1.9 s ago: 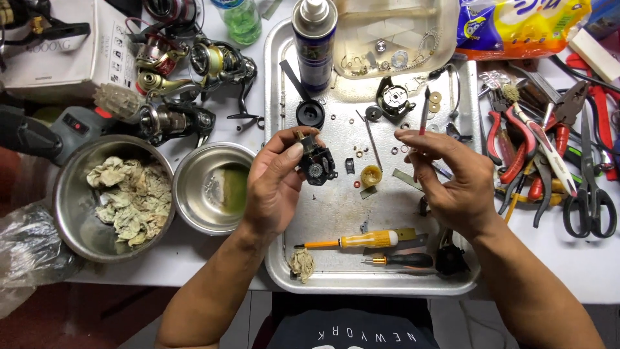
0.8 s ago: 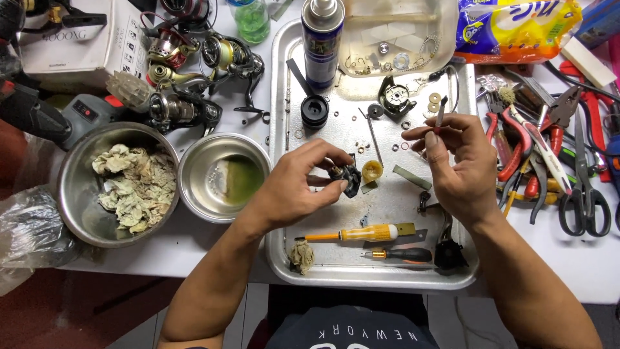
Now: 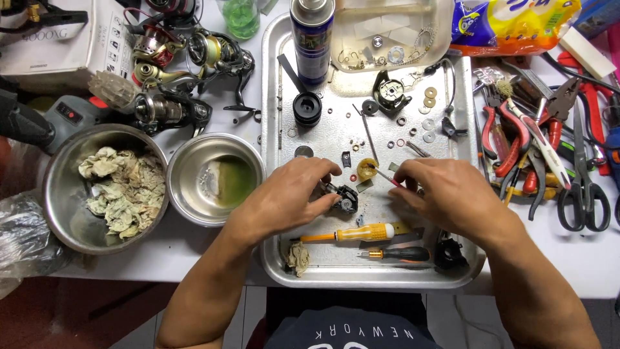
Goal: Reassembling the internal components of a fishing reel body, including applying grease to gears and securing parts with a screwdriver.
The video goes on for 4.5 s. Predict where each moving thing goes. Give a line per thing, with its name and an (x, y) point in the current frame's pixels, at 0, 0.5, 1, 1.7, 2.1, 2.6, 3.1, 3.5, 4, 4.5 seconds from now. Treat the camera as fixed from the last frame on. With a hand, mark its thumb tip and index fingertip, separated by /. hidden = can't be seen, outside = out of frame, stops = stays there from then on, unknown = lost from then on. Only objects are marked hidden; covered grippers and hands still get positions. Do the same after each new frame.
small metal ball bearing: (390, 144) (390, 144) (390, 144) (372, 161) (357, 173) (344, 176) (338, 169) (336, 167) (351, 179) (351, 181)
left hand: (338, 200)/(339, 175) (341, 182)/(330, 189) (335, 175)/(329, 178) (341, 170)/(341, 166) (349, 178)/(350, 163) (347, 184)/(343, 174) (338, 170)/(334, 164) (334, 171)/(330, 163) (356, 188)/(352, 179) (354, 188)/(354, 181)
right hand: (391, 196)/(402, 181) (398, 197)/(402, 195) (398, 170)/(404, 162) (390, 146)/(396, 142) (366, 170)/(357, 169) (360, 180)/(347, 158) (373, 196)/(350, 171) (398, 191)/(382, 169) (356, 177)/(351, 174) (354, 179)/(351, 178)

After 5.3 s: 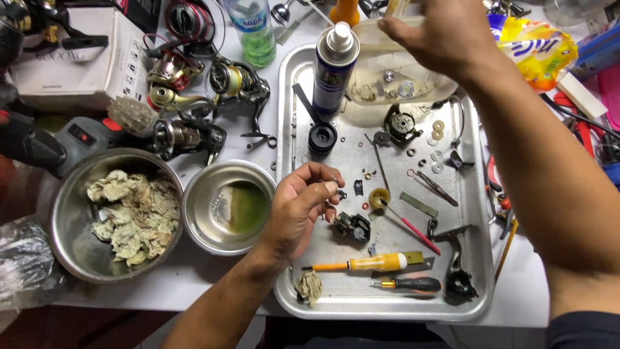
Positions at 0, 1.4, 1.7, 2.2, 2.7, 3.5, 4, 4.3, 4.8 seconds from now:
small metal ball bearing: (338, 184) (343, 187) (347, 188) (344, 187) (343, 186) (364, 199) (367, 197) (373, 203) (379, 211)
orange oil bottle with black nozzle: (344, 12) hidden (408, 197) (397, 200) (395, 199) (415, 191) (417, 198) (411, 202) (417, 209)
left hand: (333, 187)/(331, 179) (340, 189)/(340, 184) (348, 193)/(344, 189) (343, 191)/(339, 188) (343, 190)/(339, 189) (363, 203)/(353, 198) (363, 204)/(353, 193) (369, 209)/(368, 200) (374, 217)/(366, 199)

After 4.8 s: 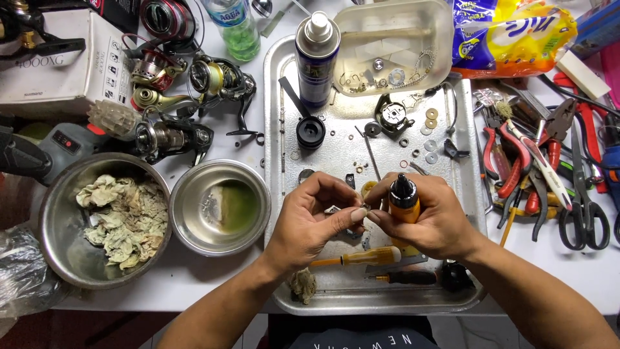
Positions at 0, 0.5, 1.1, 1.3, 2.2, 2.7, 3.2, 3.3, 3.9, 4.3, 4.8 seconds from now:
small metal ball bearing: (367, 208) (371, 204) (368, 200) (371, 213) (363, 214) (364, 218) (364, 221) stops
orange oil bottle with black nozzle: (404, 206) (411, 203) (409, 198) (412, 197) (418, 216) (418, 221) (420, 223) stops
left hand: (363, 215)/(355, 196) (369, 216)/(363, 188) (366, 214)/(369, 188) (372, 222)/(374, 201) (367, 226)/(364, 208) (369, 229)/(364, 211) (371, 233)/(366, 215) stops
right hand: (367, 211)/(365, 205) (374, 207)/(372, 204) (371, 207)/(379, 195) (377, 216)/(383, 204) (395, 237)/(423, 212) (397, 244)/(431, 215) (399, 247)/(432, 217) (399, 247)/(433, 217) (400, 249)/(437, 219) stops

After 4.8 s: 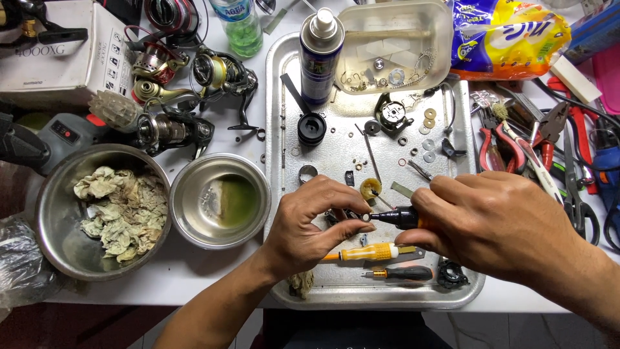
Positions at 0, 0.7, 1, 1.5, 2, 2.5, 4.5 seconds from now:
small metal ball bearing: (366, 217) (365, 218) (366, 220) (366, 220) (365, 220) (366, 217) (360, 202)
orange oil bottle with black nozzle: (421, 220) (417, 221) (415, 221) (415, 221) (419, 221) (486, 152) outside
left hand: (372, 228)/(367, 211) (370, 227)/(367, 211) (370, 228)/(368, 212) (371, 230)/(368, 214) (372, 231)/(368, 213) (371, 227)/(366, 212) (364, 211)/(359, 196)
right hand: (398, 244)/(437, 214) (396, 248)/(430, 214) (395, 246)/(430, 213) (394, 246)/(430, 213) (398, 246)/(437, 214) (468, 166)/(462, 153) unknown

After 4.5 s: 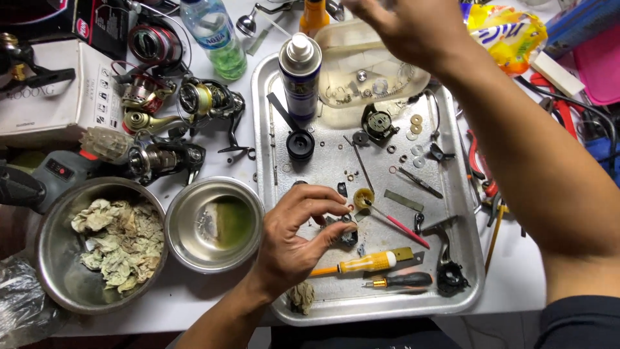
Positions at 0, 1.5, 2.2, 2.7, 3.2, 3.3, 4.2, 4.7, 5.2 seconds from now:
red-handled grease brush: (396, 223) (415, 208) (395, 222) (402, 217) (402, 219) (405, 222) (409, 220) (402, 213) (407, 216)
small metal ball bearing: (348, 218) (354, 227) (355, 227) (360, 231) (359, 231) (362, 232) (362, 230) (367, 237) (366, 238)
left hand: (353, 227)/(347, 212) (361, 237)/(357, 223) (360, 234)/(360, 221) (363, 240)/(364, 224) (362, 242)/(363, 225) (363, 243)/(365, 223) (361, 241)/(366, 224) (365, 246)/(373, 233) (364, 244)/(373, 237)

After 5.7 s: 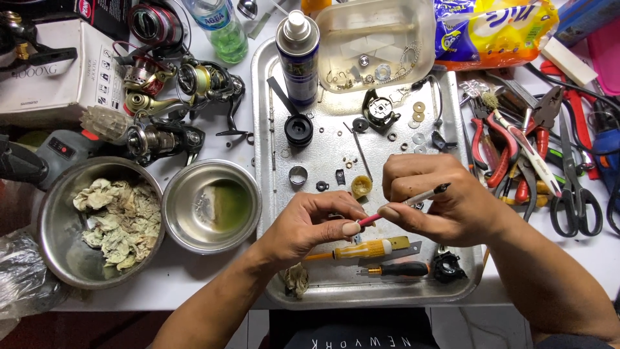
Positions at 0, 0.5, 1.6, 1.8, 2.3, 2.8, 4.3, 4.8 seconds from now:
red-handled grease brush: (403, 205) (402, 202) (409, 218) (414, 216) (420, 216) (422, 215) (418, 214) (412, 212)
right hand: (380, 209)/(403, 217) (366, 211)/(393, 220) (373, 219)/(394, 229) (373, 216)/(390, 225) (382, 217)/(401, 225) (385, 221)/(410, 220) (374, 226)/(390, 224) (373, 231)/(380, 225)

